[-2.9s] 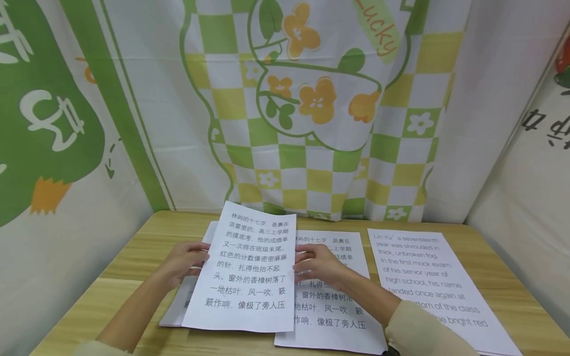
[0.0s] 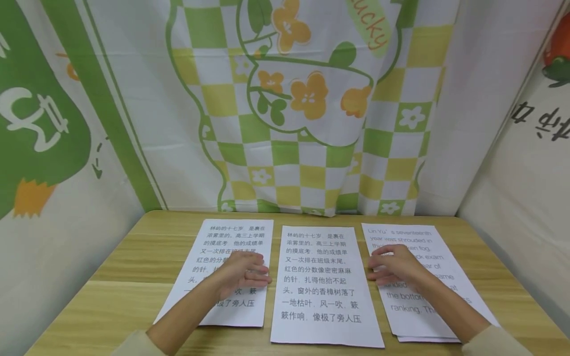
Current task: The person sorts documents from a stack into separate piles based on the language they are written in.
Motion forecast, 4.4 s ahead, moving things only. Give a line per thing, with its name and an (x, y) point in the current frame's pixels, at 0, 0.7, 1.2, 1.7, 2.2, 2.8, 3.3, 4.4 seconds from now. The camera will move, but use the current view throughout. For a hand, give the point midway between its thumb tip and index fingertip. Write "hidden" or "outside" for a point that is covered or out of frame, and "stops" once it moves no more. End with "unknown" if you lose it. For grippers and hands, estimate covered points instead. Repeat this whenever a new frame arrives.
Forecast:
white sheet with Chinese text: (322, 282) (322, 282) (322, 282) (322, 282) (322, 280) (323, 274) (339, 275) (267, 258)
left hand: (255, 257) (259, 257) (260, 257) (261, 257) (261, 257) (268, 258) (288, 262) (221, 238)
right hand: (362, 255) (361, 259) (364, 257) (363, 259) (356, 260) (347, 260) (365, 253) (302, 247)

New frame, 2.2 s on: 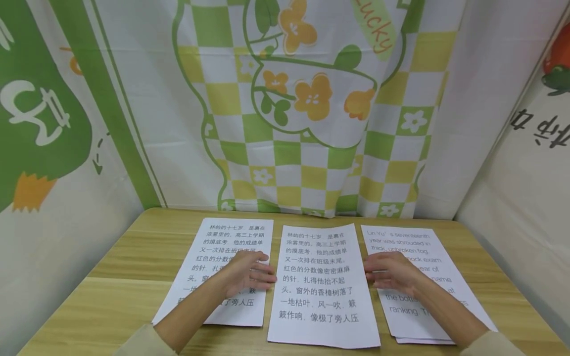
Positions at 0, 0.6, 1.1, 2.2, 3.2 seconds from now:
white sheet with Chinese text: (322, 281) (322, 274) (338, 276) (267, 258) hidden
left hand: (261, 257) (268, 258) (288, 262) (221, 236) unknown
right hand: (356, 261) (346, 261) (365, 255) (302, 247) unknown

